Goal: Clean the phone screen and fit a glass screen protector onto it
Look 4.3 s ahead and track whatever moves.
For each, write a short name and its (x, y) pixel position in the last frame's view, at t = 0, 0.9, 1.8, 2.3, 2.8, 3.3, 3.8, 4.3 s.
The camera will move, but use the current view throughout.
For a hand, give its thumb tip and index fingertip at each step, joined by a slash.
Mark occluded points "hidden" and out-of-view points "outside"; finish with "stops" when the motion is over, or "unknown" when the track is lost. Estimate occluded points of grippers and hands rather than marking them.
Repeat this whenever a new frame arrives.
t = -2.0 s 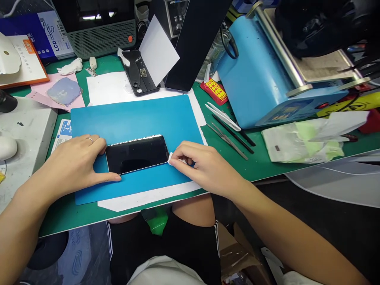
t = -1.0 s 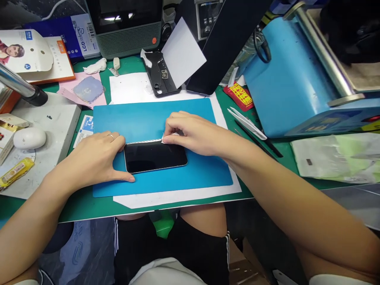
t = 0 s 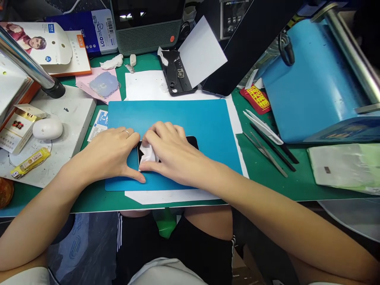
white cleaning cloth: (147, 155) (145, 162) (186, 144) (190, 161) (146, 155) (161, 141) (151, 139) (142, 160)
left hand: (145, 183)/(132, 150) (151, 187)/(129, 155) (152, 166)/(143, 142) (152, 170)/(142, 142) (156, 185)/(147, 136) (154, 181)/(150, 129) (147, 177)/(125, 154) (154, 173)/(123, 157)
right hand: (139, 165)/(145, 151) (149, 207)/(138, 166) (185, 191)/(180, 143) (192, 223)/(184, 163) (155, 215)/(140, 156) (166, 154)/(152, 139) (158, 177)/(148, 147) (156, 202)/(143, 169)

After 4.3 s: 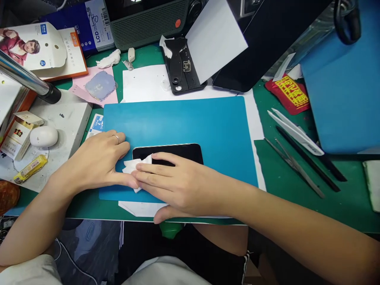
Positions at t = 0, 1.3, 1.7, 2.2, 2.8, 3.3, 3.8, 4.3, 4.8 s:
white cleaning cloth: (137, 170) (188, 142) (191, 140) (190, 139) (189, 139) (198, 144) (198, 144) (197, 151) (197, 156)
left hand: (144, 189)/(118, 165) (144, 183)/(135, 148) (142, 182)/(138, 147) (143, 182)/(136, 147) (143, 182)/(136, 146) (142, 180)/(135, 146) (141, 174)/(134, 145) stops
right hand: (148, 218)/(138, 179) (183, 141)/(192, 144) (187, 138)/(193, 143) (185, 136)/(191, 141) (185, 138)/(188, 143) (191, 147)/(195, 145) (194, 154)/(195, 147) (196, 162)/(191, 147) (195, 167)/(193, 151)

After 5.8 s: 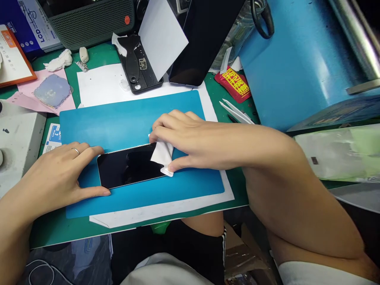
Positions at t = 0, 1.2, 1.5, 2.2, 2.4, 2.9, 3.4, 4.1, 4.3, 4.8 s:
white cleaning cloth: (163, 156) (156, 147) (159, 144) (156, 140) (160, 138) (158, 135) (157, 141) (158, 141) (159, 135) (148, 146)
right hand: (164, 167)/(157, 151) (147, 153)/(152, 148) (151, 152)/(152, 148) (147, 145)/(154, 147) (151, 143)/(160, 146) (148, 137)/(162, 140) (147, 144)/(159, 145) (147, 144)/(159, 146) (149, 138)/(161, 142) (141, 150)/(146, 152)

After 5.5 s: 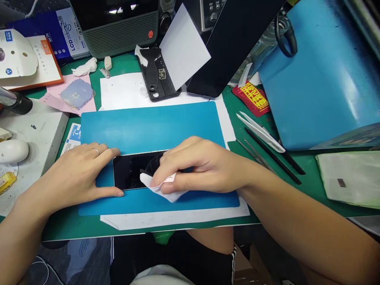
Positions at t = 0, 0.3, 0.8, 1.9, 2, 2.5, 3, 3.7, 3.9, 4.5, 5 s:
white cleaning cloth: (166, 186) (164, 157) (161, 154) (170, 169) (174, 165) (138, 153) (132, 170) (143, 173) stops
left hand: (126, 191)/(119, 156) (125, 191)/(120, 156) (128, 190)/(119, 158) (128, 200)/(126, 149) (129, 198)/(126, 150) (122, 210)/(129, 146) (125, 193)/(133, 153) (133, 193)/(142, 158) (132, 194)/(143, 158) stops
right hand: (154, 185)/(151, 192) (154, 144)/(144, 136) (161, 216)/(156, 162) (153, 217)/(158, 175) (156, 209)/(167, 168) (111, 211)/(127, 157) (138, 166)/(144, 161) (198, 83)/(214, 74) (200, 82)/(213, 83) (198, 84)/(214, 83) (212, 73)/(230, 64)

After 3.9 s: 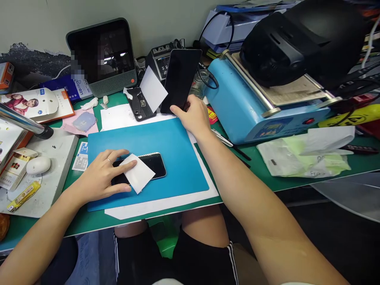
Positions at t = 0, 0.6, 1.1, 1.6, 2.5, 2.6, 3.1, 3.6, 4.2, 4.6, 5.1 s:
white cleaning cloth: (138, 173) (138, 173) (138, 173) (128, 163) (141, 173) (141, 173) (139, 175) (147, 176) (151, 171) stops
left hand: (130, 188)/(137, 163) (131, 190)/(139, 162) (130, 189)/(139, 161) (121, 170)/(122, 161) (128, 180)/(135, 171) (128, 181)/(135, 171) (128, 182)/(135, 172) (136, 193)/(144, 171) (138, 201)/(148, 171) stops
right hand: (172, 108)/(181, 108) (171, 109)/(181, 107) (177, 102)/(187, 97) (131, 194)/(131, 184) (172, 117)/(166, 128) (177, 117)/(174, 127) (173, 118)/(170, 129) (149, 144)/(154, 153) (169, 108)/(167, 106) (173, 104)/(172, 95) (195, 96)/(188, 94)

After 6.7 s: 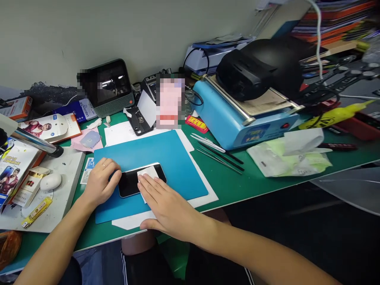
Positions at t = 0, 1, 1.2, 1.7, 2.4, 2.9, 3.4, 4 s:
white cleaning cloth: (148, 178) (132, 180) (134, 181) (141, 177) (131, 180) (127, 180) (149, 177) (161, 173)
right hand: (137, 229)/(137, 184) (115, 211)/(120, 178) (118, 212)/(123, 178) (125, 207)/(129, 175) (125, 203)/(120, 180) (112, 211)/(114, 181) (147, 201)/(138, 175) (154, 189)/(149, 169)

